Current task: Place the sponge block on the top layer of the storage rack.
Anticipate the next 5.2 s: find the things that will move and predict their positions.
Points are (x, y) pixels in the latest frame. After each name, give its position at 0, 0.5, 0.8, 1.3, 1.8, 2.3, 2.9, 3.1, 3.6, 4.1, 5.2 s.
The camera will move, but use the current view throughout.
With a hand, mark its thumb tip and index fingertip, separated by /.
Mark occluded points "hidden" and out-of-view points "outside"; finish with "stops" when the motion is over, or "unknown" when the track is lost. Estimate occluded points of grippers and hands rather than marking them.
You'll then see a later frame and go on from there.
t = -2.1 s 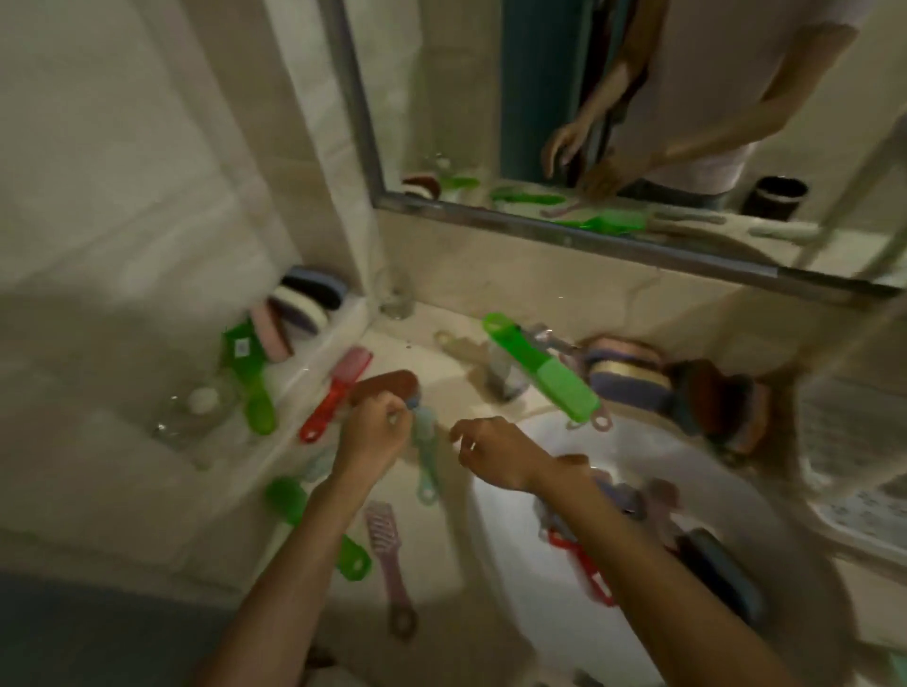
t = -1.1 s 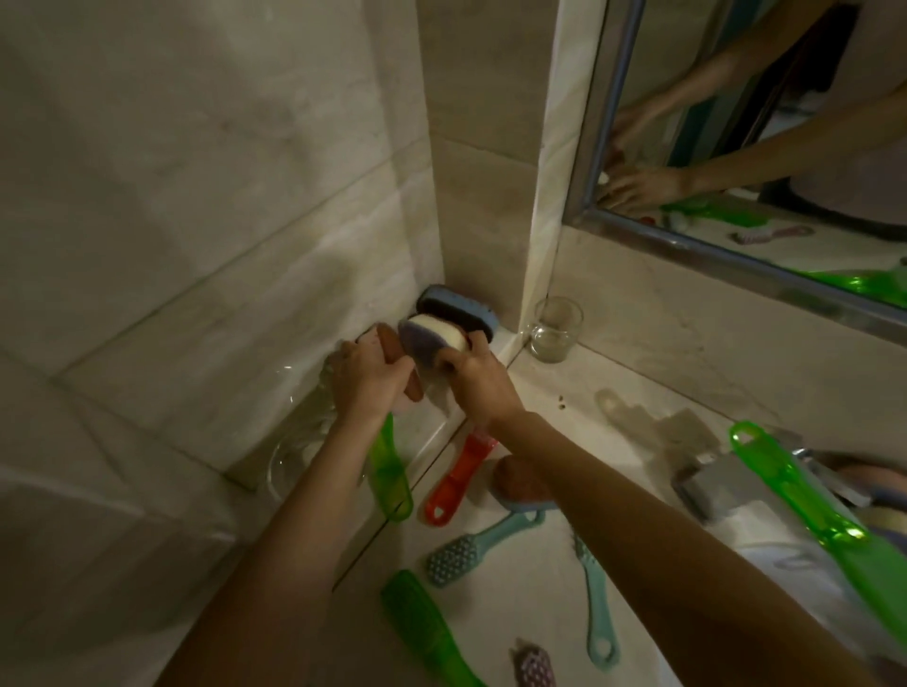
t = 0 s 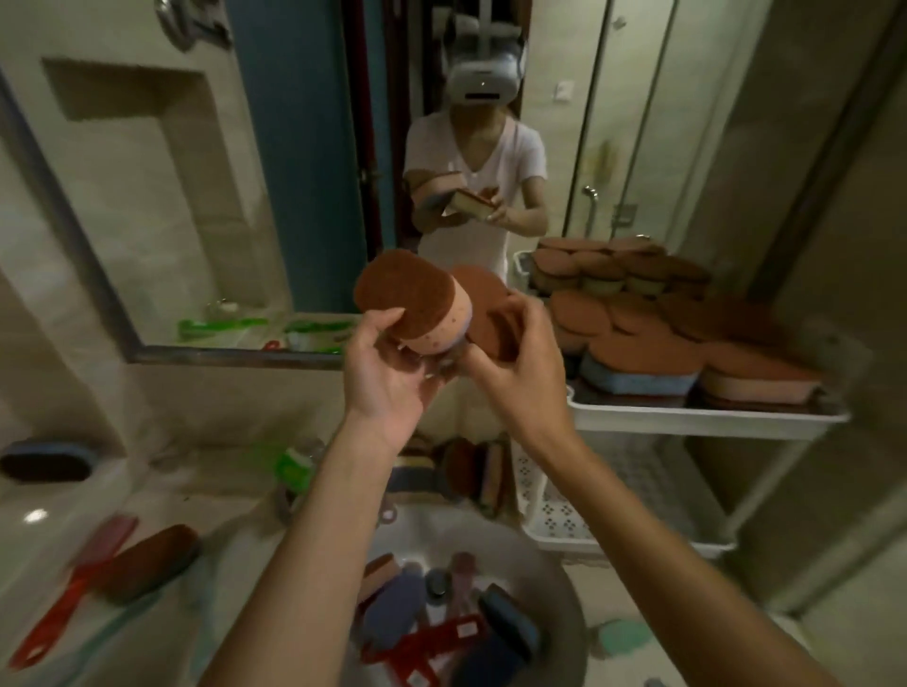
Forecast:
pink sponge with brown top: (414, 300) (595, 271) (588, 287) (593, 295) (592, 296) (590, 298) (592, 295) (597, 305) stops
yellow sponge with brown top: (486, 312) (671, 287) (656, 296) (654, 298) (649, 289) (640, 290) (638, 279) (653, 308) stops
blue sponge with brown top: (149, 562) (149, 562) (149, 562) (149, 562) (149, 562) (149, 562) (149, 562) (149, 562) (149, 562) (160, 556) (131, 502)
left hand: (405, 314)/(433, 304) (579, 261)/(563, 265) (576, 273)/(563, 279) (578, 283)/(562, 289) (573, 268)/(582, 282) (580, 282)/(573, 293) (561, 267)/(551, 279) (483, 273)/(497, 276) (145, 601)/(169, 591) (125, 583)/(113, 539) (82, 460)/(88, 438)
right hand: (459, 340)/(491, 297) (672, 294)/(692, 272) (657, 303)/(678, 284) (655, 305)/(677, 289) (644, 299)/(665, 284) (631, 300)/(635, 274) (624, 298)/(625, 268) (545, 325)/(531, 310) (228, 587)/(216, 584) (166, 583)/(174, 593) (125, 475)/(146, 467)

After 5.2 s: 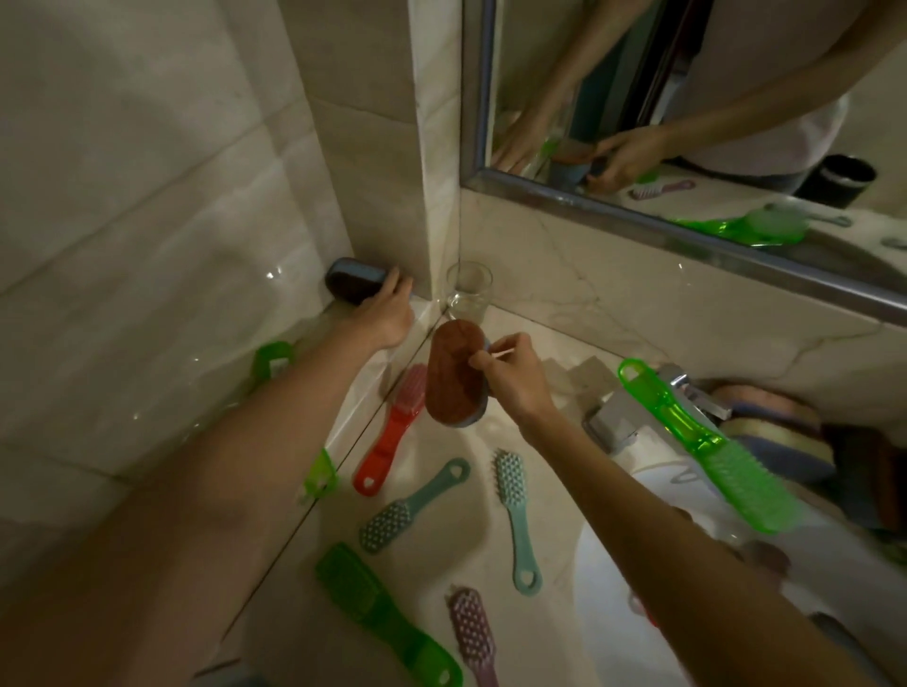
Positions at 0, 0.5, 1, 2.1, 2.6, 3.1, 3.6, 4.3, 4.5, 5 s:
blue sponge with brown top: (357, 282) (406, 297) outside hidden hidden hidden hidden hidden hidden hidden
blue sponge with brown top: (458, 373) (510, 374) outside hidden hidden hidden hidden hidden hidden hidden
left hand: (407, 302)/(405, 274) (415, 316)/(375, 282) outside unknown
right hand: (471, 351)/(490, 346) (524, 354)/(547, 350) outside unknown

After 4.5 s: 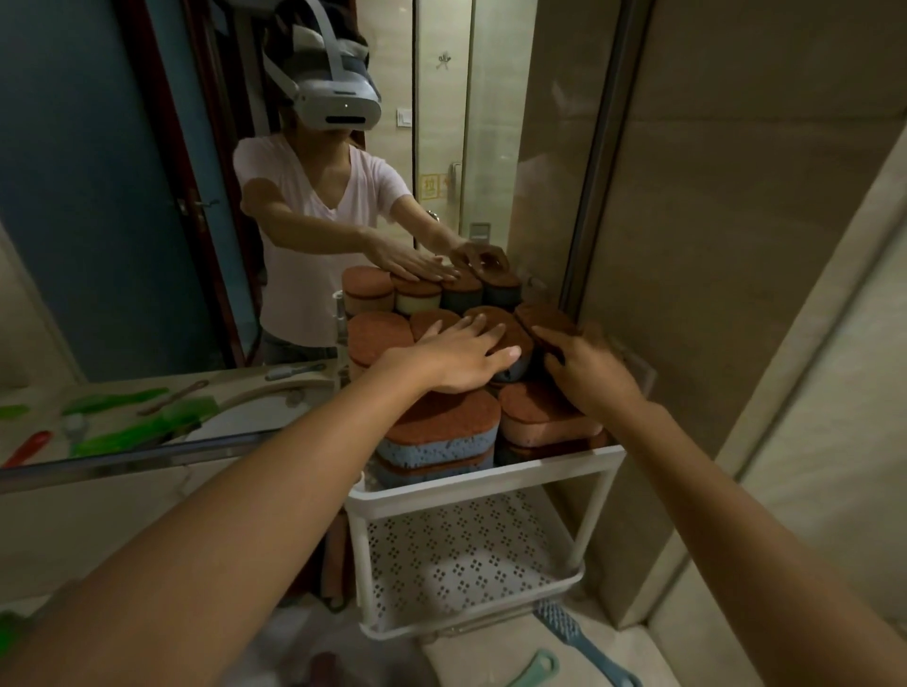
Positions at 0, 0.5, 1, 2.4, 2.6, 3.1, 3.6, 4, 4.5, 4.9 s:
blue sponge with brown top: hidden hidden hidden (287, 549) (284, 553) (253, 542) (99, 524) (127, 444) (420, 348) (423, 367)
pink sponge with brown top: (335, 564) (335, 564) hidden (330, 541) (328, 543) (321, 535) (223, 492) (279, 439) (557, 361) (542, 375)
left hand: (516, 347)/(502, 320) (478, 300)/(479, 279) (77, 602)/(111, 587) (286, 573)/(296, 557) (273, 576)/(283, 562) (240, 578)/(248, 552) (130, 564)/(135, 545) (163, 493)/(157, 474) (384, 354)/(384, 364) (374, 350)/(375, 356)
right hand: (545, 351)/(533, 318) (512, 348)/(491, 313) (137, 673)/(158, 649) (317, 578)/(329, 565) (311, 580)/(324, 561) (315, 588)/(309, 582) (207, 556)/(243, 497) (232, 465)/(296, 408) (555, 391)/(548, 326) (557, 394)/(529, 338)

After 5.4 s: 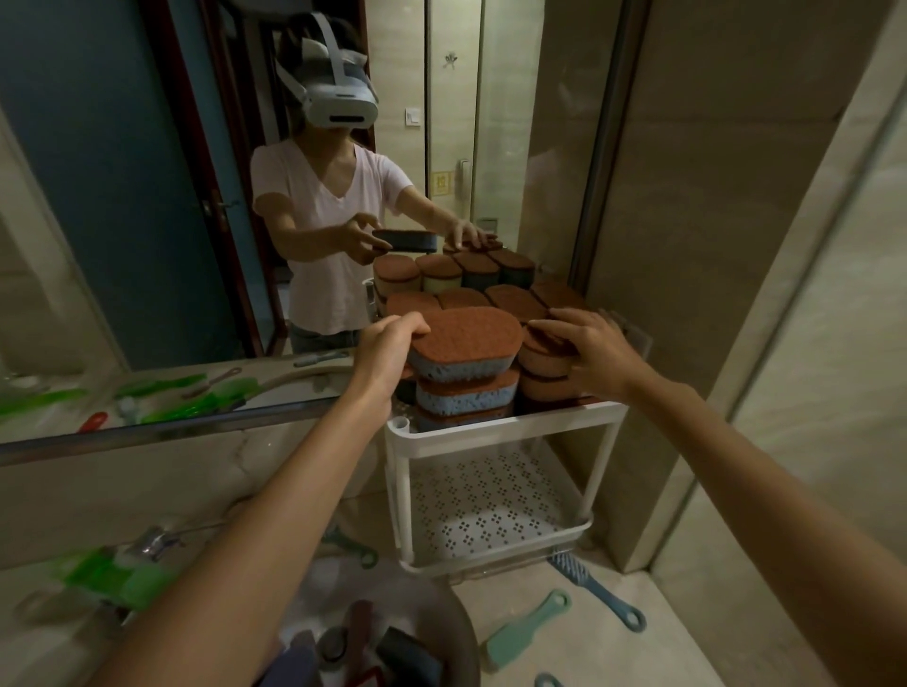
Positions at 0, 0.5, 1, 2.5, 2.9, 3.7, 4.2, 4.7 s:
pink sponge with brown top: (556, 350) (587, 342) stops
pink sponge with brown top: (254, 505) (254, 505) (254, 505) (254, 505) (254, 505) (278, 503) (236, 446) (135, 335)
yellow sponge with brown top: (250, 530) (250, 530) (250, 530) (250, 530) (250, 530) (263, 536) (278, 484) (264, 345)
left hand: (425, 318)/(431, 327) (425, 318)/(417, 325) (433, 359)/(416, 340) (317, 420)/(326, 398) (264, 542)/(275, 528) (253, 507)/(262, 491) (225, 466)/(206, 439) (128, 327)/(113, 320)
right hand: (539, 366)/(529, 312) (497, 360)/(470, 304) (489, 362)/(460, 323) (370, 463)/(362, 453) (316, 567)/(308, 556) (297, 536)/(295, 502) (301, 506)/(320, 472) (292, 378)/(306, 329)

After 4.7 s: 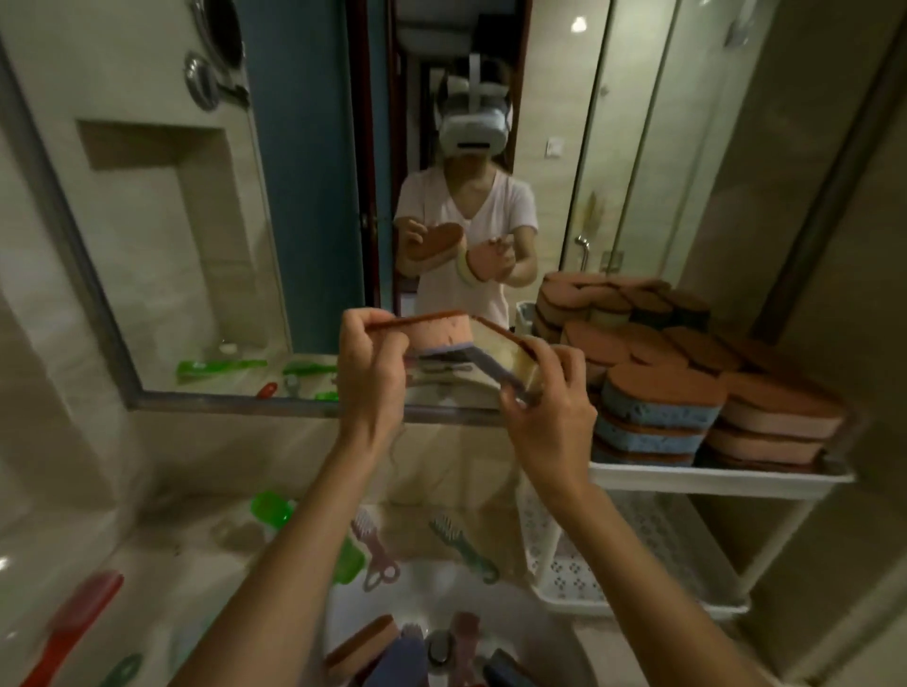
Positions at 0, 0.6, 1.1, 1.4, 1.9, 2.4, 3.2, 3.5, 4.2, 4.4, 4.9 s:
pink sponge with brown top: (422, 333) (599, 298) (603, 316) (610, 321) (602, 327) (609, 328) (612, 326) (620, 338) stops
yellow sponge with brown top: (503, 356) (680, 291) (669, 323) (669, 326) (669, 324) (666, 319) (658, 318) (670, 334) stops
left hand: (404, 324)/(396, 317) (590, 261)/(579, 254) (583, 285)/(585, 286) (590, 290)/(589, 289) (588, 297)/(563, 288) (588, 309)/(564, 301) (585, 288)/(556, 288) (487, 301)/(493, 293) outside outside outside
right hand: (502, 387)/(521, 345) (665, 324)/(674, 268) (659, 326)/(663, 318) (656, 328)/(663, 319) (647, 329)/(679, 323) (656, 321)/(670, 289) (639, 334)/(633, 305) (549, 394)/(534, 372) outside outside outside

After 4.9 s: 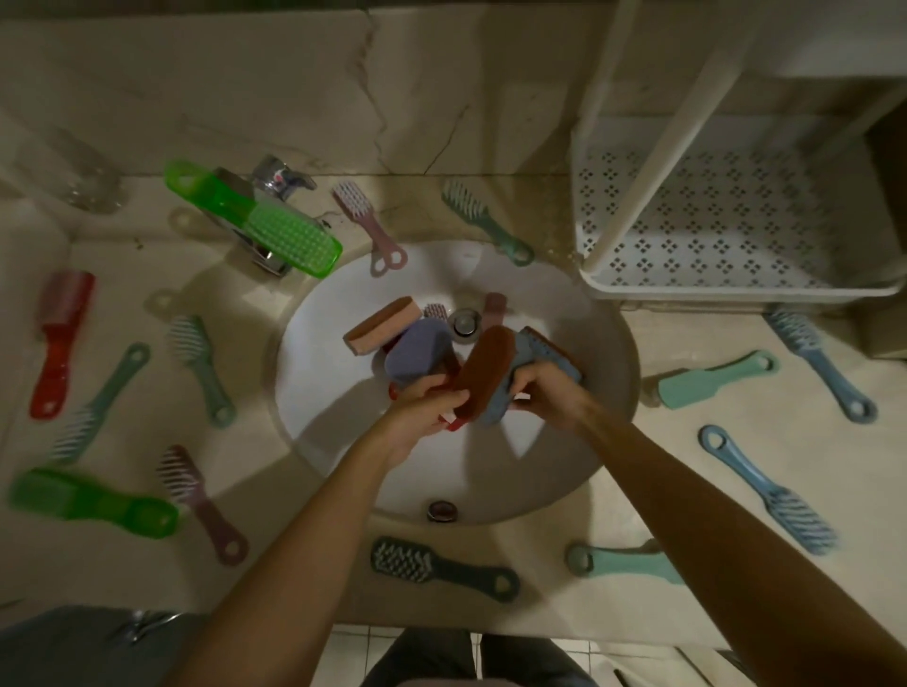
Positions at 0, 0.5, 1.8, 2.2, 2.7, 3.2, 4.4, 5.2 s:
blue sponge with brown top: (486, 374) (430, 365) hidden hidden hidden hidden hidden hidden
left hand: (468, 393)/(466, 380) (450, 384)/(438, 365) unknown
right hand: (509, 392)/(495, 382) (550, 372)/(562, 334) unknown

